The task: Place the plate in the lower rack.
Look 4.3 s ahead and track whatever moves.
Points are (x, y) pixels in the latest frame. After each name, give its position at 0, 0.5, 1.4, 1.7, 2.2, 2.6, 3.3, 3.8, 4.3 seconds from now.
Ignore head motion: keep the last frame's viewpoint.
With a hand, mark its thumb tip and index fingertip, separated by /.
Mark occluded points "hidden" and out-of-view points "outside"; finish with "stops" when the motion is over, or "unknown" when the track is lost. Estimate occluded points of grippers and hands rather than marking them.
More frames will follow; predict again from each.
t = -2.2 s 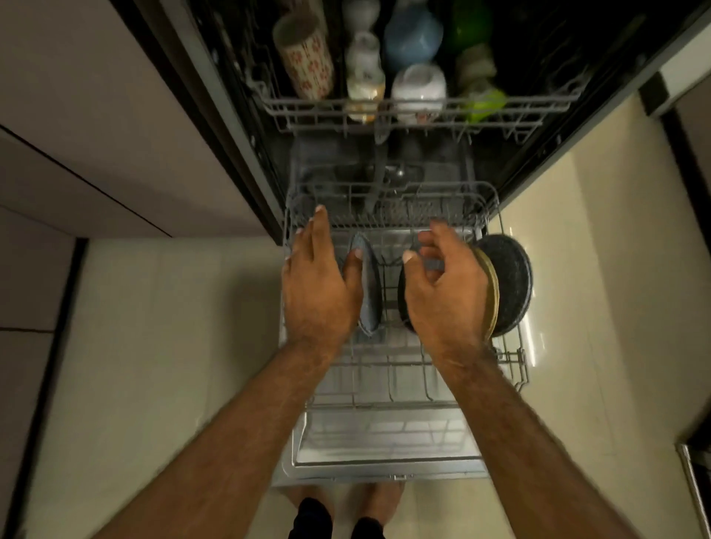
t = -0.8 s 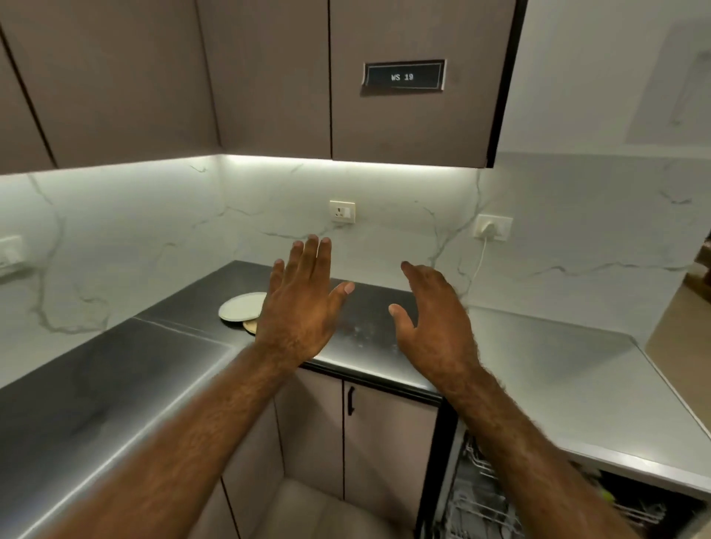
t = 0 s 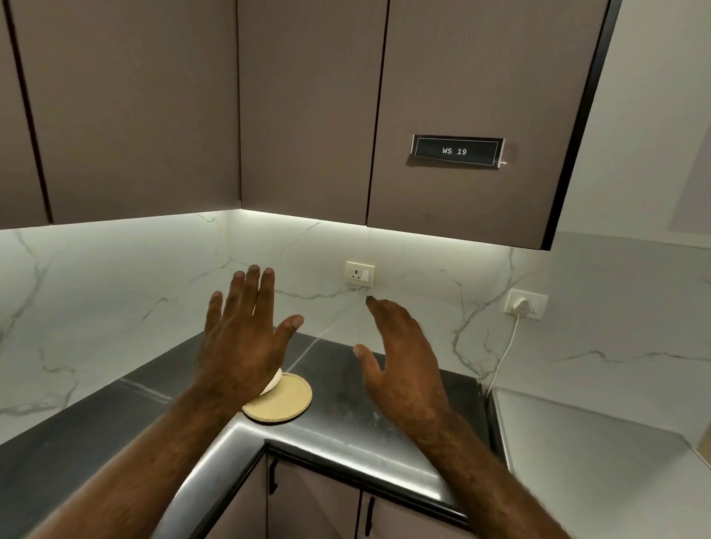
white plate: (271, 381) (271, 381) (271, 381) (271, 381) (248, 378) (247, 379) (252, 380) (249, 372) (256, 365)
tan speckled plate: (279, 398) (279, 398) (279, 398) (279, 398) (279, 398) (277, 399) (274, 398) (275, 381) (311, 372)
left hand: (296, 315)/(265, 266) (304, 282)/(281, 249) (270, 310)/(259, 296) (265, 351)/(252, 340) (245, 378)/(214, 374) (230, 384)/(215, 386) (234, 388)/(229, 388) (236, 383)/(233, 381) (251, 372)/(247, 372)
right hand: (355, 340)/(370, 292) (334, 296)/(345, 264) (288, 332)/(293, 312) (290, 363)/(294, 345) (305, 388)/(307, 368) (310, 389)/(309, 374) (299, 385)/(314, 370) (292, 370)/(295, 373) (324, 367)/(325, 368)

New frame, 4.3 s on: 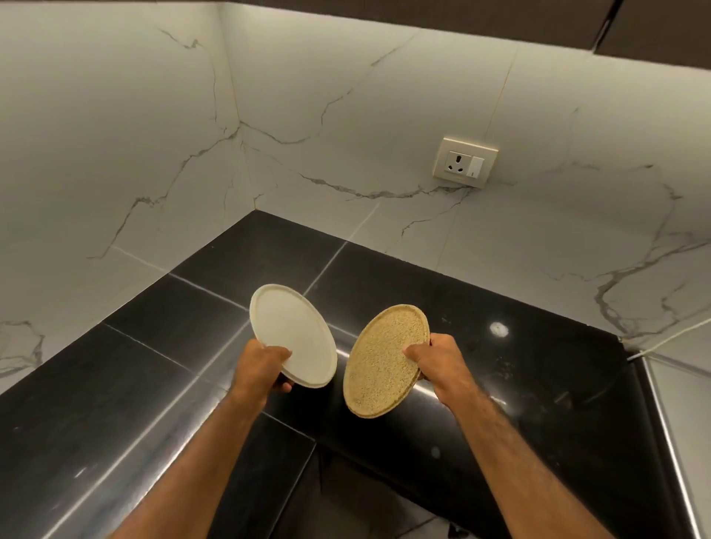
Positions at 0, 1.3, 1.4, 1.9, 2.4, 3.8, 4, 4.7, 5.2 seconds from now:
white plate: (293, 336) outside outside outside outside outside outside outside outside
tan speckled plate: (387, 361) outside hidden hidden outside outside outside outside outside
left hand: (287, 353)/(281, 347) outside unknown
right hand: (408, 349)/(409, 348) outside unknown

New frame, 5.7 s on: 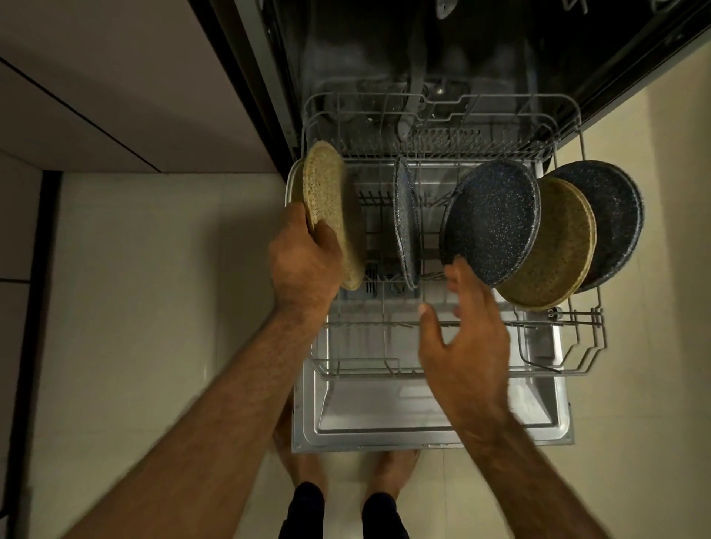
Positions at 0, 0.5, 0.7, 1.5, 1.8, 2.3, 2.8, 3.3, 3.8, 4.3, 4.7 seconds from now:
tan speckled plate: (333, 216) (343, 230) (347, 239) stops
lower wire dishwasher rack: (439, 242) (439, 242) (439, 242) (439, 242) (439, 242) (439, 242) (439, 242) (434, 238) (430, 198) (426, 156) (423, 116)
left hand: (321, 219)/(312, 223) (338, 239)/(313, 207) (344, 243)/(312, 202) (372, 275)/(347, 210) (373, 297)/(342, 227) (405, 357)/(380, 293) (448, 405)/(437, 359) (434, 383)/(439, 367) (435, 328)/(437, 314) (432, 265)/(435, 255) (424, 213)/(430, 200)
right hand: (426, 304)/(461, 257) (463, 295)/(500, 252) (465, 300)/(501, 253) (447, 315)/(475, 259) (440, 333)/(464, 276) (458, 382)/(478, 328) (472, 411)/(478, 367) (477, 393)/(469, 361) (474, 341)/(469, 298) (478, 272)/(461, 239) (477, 216)/(462, 192)

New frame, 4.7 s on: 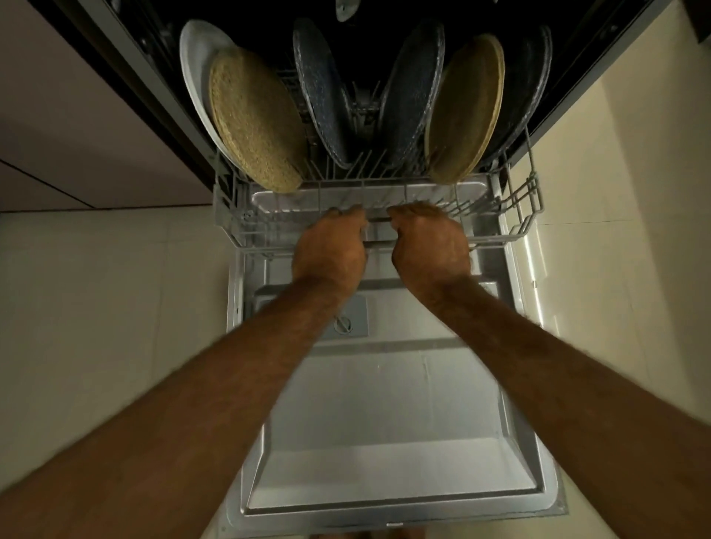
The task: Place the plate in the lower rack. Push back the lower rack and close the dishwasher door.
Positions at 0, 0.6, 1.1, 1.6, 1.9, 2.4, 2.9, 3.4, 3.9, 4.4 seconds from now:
lower wire dishwasher rack: (372, 139) (366, 96) (367, 81) (365, 84) (367, 100) stops
left hand: (350, 236)/(358, 222) (353, 134)/(359, 161) (359, 103)/(359, 115) (360, 142)/(348, 92) (375, 165)/(341, 105) (375, 276)/(340, 214) (385, 453)/(356, 389) outside/(369, 488) (347, 521)/(373, 486) (340, 535)/(361, 493)
right hand: (412, 237)/(394, 210) (400, 156)/(385, 146) (397, 121)/(380, 102) (376, 141)/(392, 82) (386, 162)/(400, 96) (386, 284)/(400, 218) (407, 462)/(417, 400) outside/(416, 487) (423, 514)/(414, 469) outside/(424, 486)

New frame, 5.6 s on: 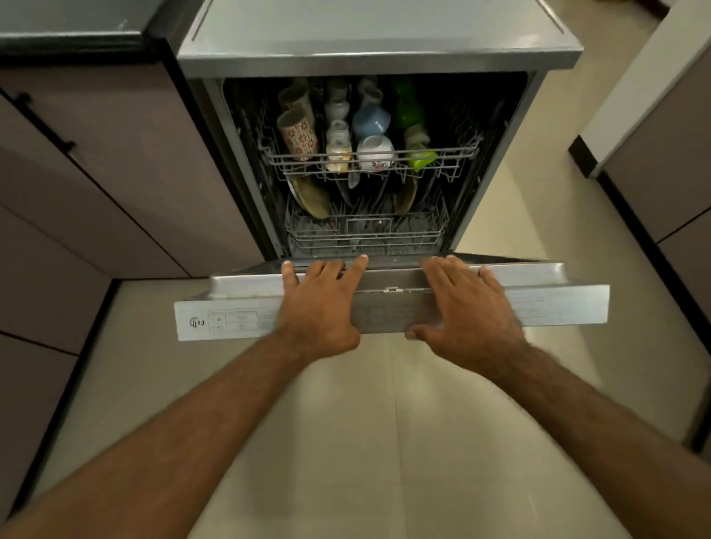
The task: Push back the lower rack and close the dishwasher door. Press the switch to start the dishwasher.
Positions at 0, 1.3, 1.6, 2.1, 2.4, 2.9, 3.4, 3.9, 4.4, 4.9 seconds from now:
silver dishwasher door: (391, 298) (372, 162) (373, 151) (373, 131) (371, 126) (377, 95) (377, 95) (377, 95) (377, 95) hidden
left hand: (352, 332)/(361, 250) (337, 119)/(345, 91) (338, 101)/(342, 84) (339, 88)/(334, 37) (340, 87)/(337, 44) (346, 91)/(343, 39) outside unknown
right hand: (402, 332)/(420, 259) (399, 106)/(423, 62) (394, 86)/(414, 36) (392, 72)/(420, 33) (392, 72)/(419, 34) (394, 77)/(415, 28) outside unknown

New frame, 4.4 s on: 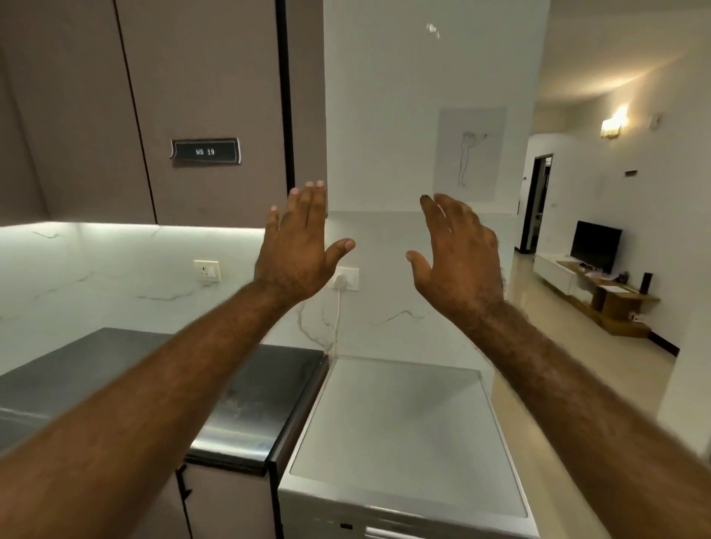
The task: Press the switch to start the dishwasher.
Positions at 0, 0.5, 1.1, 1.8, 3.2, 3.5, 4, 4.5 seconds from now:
left hand: (350, 237)/(316, 186) (350, 209)/(321, 164) (338, 178)/(318, 142) (350, 183)/(331, 151) (351, 296)/(350, 269) (353, 299)/(350, 271) (352, 299)/(350, 271) (357, 295)/(348, 269)
right hand: (409, 248)/(431, 194) (398, 223)/(414, 176) (368, 193)/(381, 156) (373, 196)/(385, 164) (387, 282)/(395, 255) (390, 282)/(397, 254) (387, 281)/(393, 254) (382, 279)/(389, 253)

